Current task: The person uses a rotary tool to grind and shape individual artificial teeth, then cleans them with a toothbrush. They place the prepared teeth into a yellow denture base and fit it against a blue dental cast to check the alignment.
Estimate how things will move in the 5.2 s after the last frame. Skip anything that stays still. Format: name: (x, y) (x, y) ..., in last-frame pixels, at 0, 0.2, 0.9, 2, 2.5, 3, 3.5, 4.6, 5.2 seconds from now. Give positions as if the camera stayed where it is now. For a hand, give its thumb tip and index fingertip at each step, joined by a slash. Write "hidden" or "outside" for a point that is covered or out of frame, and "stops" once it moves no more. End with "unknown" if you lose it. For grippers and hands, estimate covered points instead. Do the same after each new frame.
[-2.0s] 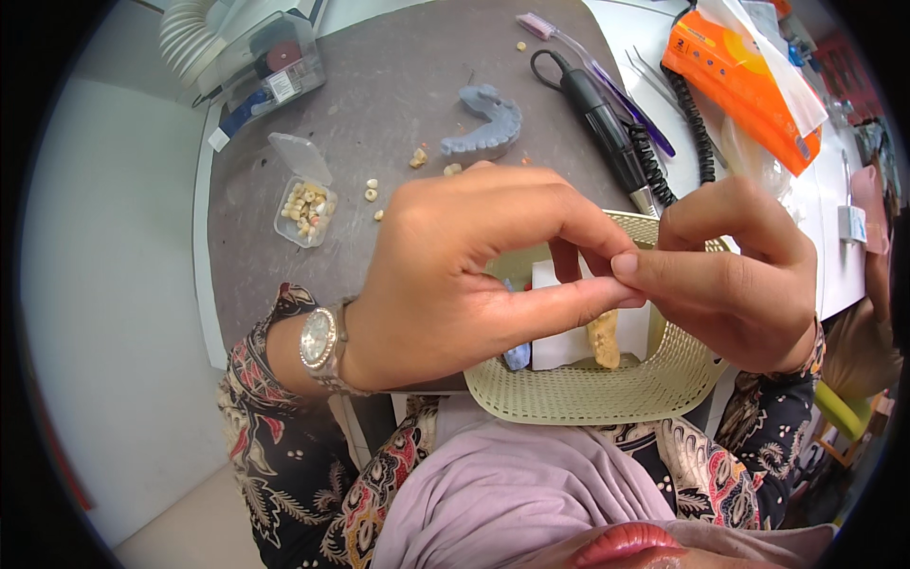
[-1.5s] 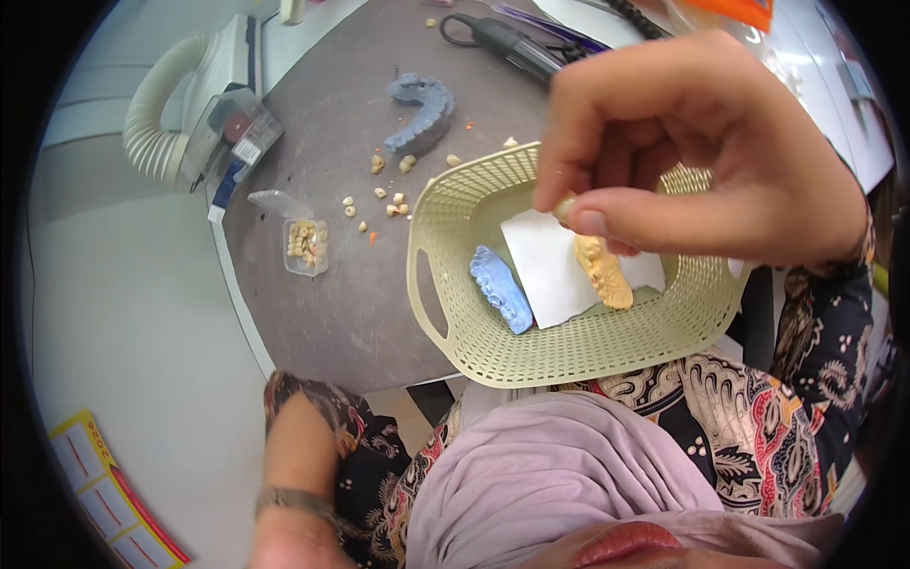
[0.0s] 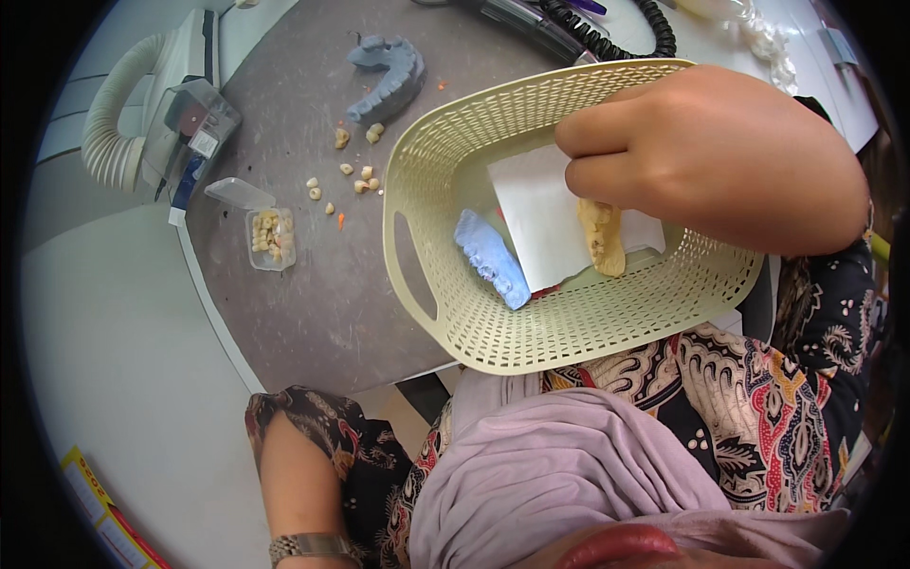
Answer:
pale green perforated basket: (569, 220) (569, 220) (569, 220) (533, 207) (528, 216) (521, 217) (514, 218) (484, 212) (587, 209)
yellow partial dental cast: (601, 232) (604, 233) (612, 246) hidden (599, 252) (613, 248) (604, 237) (578, 222) (622, 228)
light blue partial dental cast: (492, 259) (492, 259) (492, 259) (490, 271) (527, 259) (535, 243) (486, 248) (444, 225) (494, 226)
white paper slip: (555, 216) (555, 216) (555, 216) hidden hidden hidden (552, 231) (514, 194) (594, 195)
right hand: (646, 187)/(613, 168) (640, 189)/(621, 166) (663, 212)/(641, 183) (552, 234)/(518, 233) (609, 229)/(567, 221) (626, 216)/(566, 206) (614, 200)/(555, 191) (765, 212)/(732, 143) (677, 306)/(699, 152)

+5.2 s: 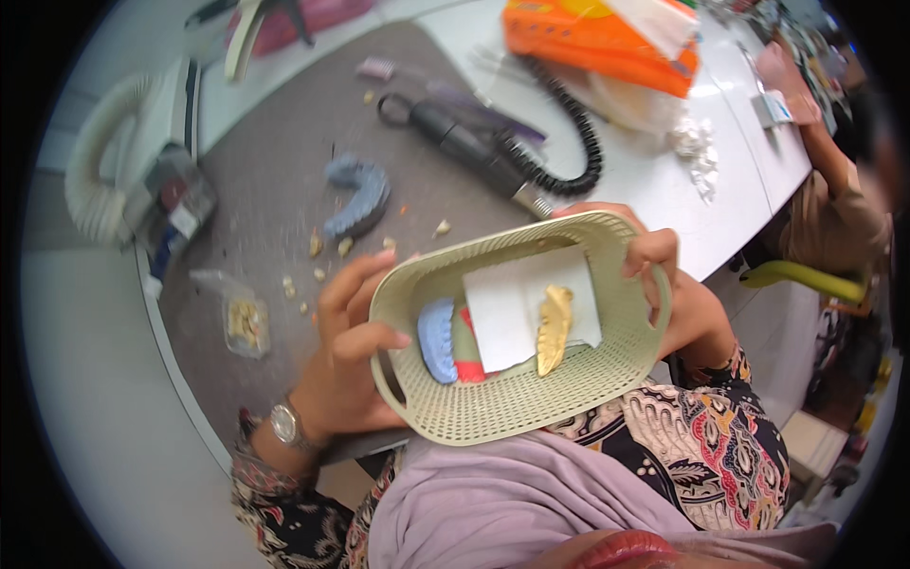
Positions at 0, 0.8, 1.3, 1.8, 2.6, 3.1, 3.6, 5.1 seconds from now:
pale green perforated basket: (519, 324) (775, 153) (751, 115) (775, 102) stops
orange tissue pack: (603, 38) (603, 38) (603, 38) (603, 38) hidden outside outside hidden
blue plastic basket with packets: hidden (663, 2) (663, 2) (663, 2) (663, 2) (663, 2) (635, 6) (480, 345)
curved yellow dental cast: hidden hidden hidden hidden (667, 22) (667, 22) (667, 22) (554, 305)
left hand: (452, 402)/(406, 332) (449, 546)/(529, 468) (440, 520)/(503, 475) (410, 374)/(382, 338) (414, 356)/(424, 311) (413, 355)/(418, 308) (406, 358)/(412, 309) (269, 468)/(288, 276)
right hand: (607, 389)/(623, 261) (771, 212)/(812, 209) (744, 164)/(804, 156) (740, 87)/(769, 54) unknown

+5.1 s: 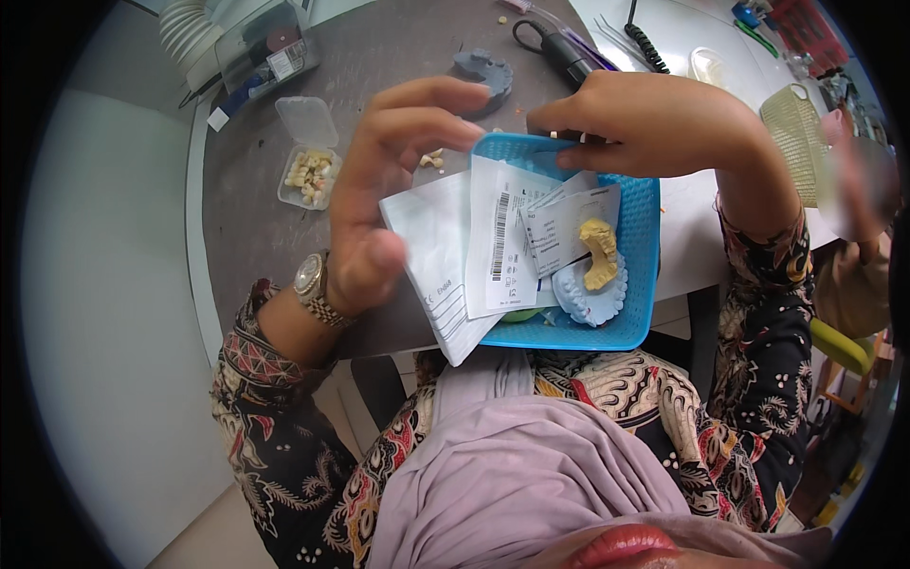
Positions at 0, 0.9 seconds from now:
left hand: (391, 252)/(463, 108) (350, 344)/(445, 153)
right hand: (573, 158)/(552, 138) (652, 249)/(610, 230)

